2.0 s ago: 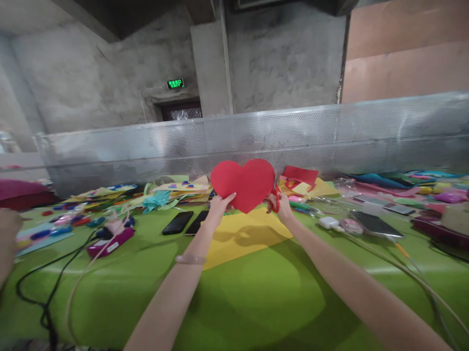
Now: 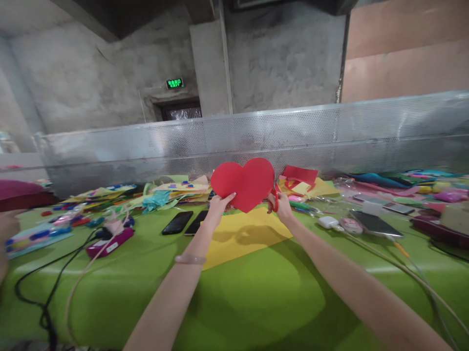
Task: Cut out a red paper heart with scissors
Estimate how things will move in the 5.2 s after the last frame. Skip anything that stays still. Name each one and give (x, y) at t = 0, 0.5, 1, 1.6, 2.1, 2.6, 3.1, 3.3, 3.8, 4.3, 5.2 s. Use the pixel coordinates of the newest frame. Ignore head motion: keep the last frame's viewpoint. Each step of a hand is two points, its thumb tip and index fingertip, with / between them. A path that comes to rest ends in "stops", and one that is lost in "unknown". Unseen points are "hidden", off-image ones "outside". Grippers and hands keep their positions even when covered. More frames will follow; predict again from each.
red-handled scissors: (276, 196) (275, 196) (274, 197) (273, 196) (276, 196) (272, 199) (264, 203) stops
right hand: (267, 196)/(271, 202) (268, 197)/(271, 202) (267, 197)/(271, 203) (266, 197)/(270, 203) (268, 194)/(273, 201) (263, 197)/(266, 201) (255, 202)/(257, 205) stops

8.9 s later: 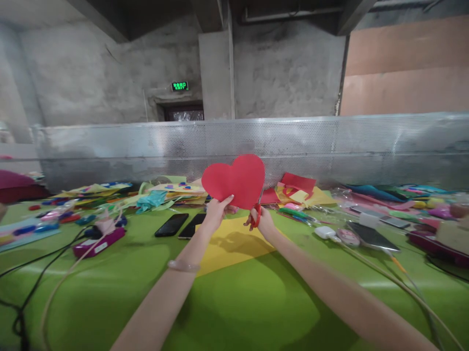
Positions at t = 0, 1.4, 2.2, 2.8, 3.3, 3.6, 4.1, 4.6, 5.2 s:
red paper heart: (235, 182) (236, 182) (237, 182) (232, 184) (233, 185) (241, 191) (249, 191) (241, 195) (261, 192)
red-handled scissors: (258, 211) (258, 210) (262, 209) (272, 202) (276, 199) (277, 198) (283, 194) (256, 206) (289, 195)
left hand: (235, 196)/(233, 194) (236, 196)/(234, 194) (235, 196)/(233, 194) (227, 195)/(222, 199) (228, 194)/(225, 197) (232, 198)/(230, 199) (212, 185)/(225, 195) (234, 195)/(233, 200) (234, 196)/(234, 198)
right hand: (248, 209)/(251, 211) (248, 208)/(251, 212) (250, 206)/(254, 210) (262, 197)/(265, 205) (264, 195)/(267, 202) (263, 194)/(266, 193) (268, 194)/(270, 190) (246, 202)/(250, 199) (275, 193)/(279, 192)

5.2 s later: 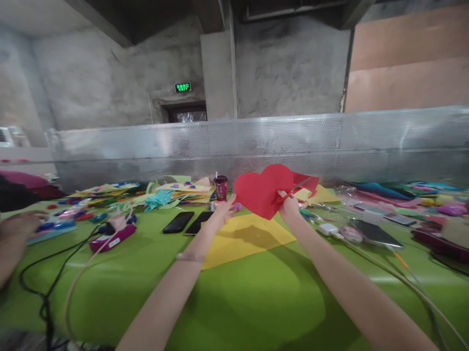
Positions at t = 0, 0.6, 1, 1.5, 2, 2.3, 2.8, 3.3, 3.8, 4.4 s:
red paper heart: (264, 190) (245, 190) (238, 186) (241, 188) (243, 187) stops
red-handled scissors: (291, 193) (277, 194) (275, 201) (269, 202) (267, 205) stops
left hand: (237, 194)/(237, 196) (232, 195)/(231, 197) (226, 192)/(225, 194) (230, 193)/(230, 195) (231, 193)/(230, 195) (232, 194)/(231, 196) stops
right hand: (277, 191)/(281, 190) (266, 195)/(270, 195) (265, 200)/(270, 204) (260, 203)/(265, 208) (258, 204)/(260, 207) stops

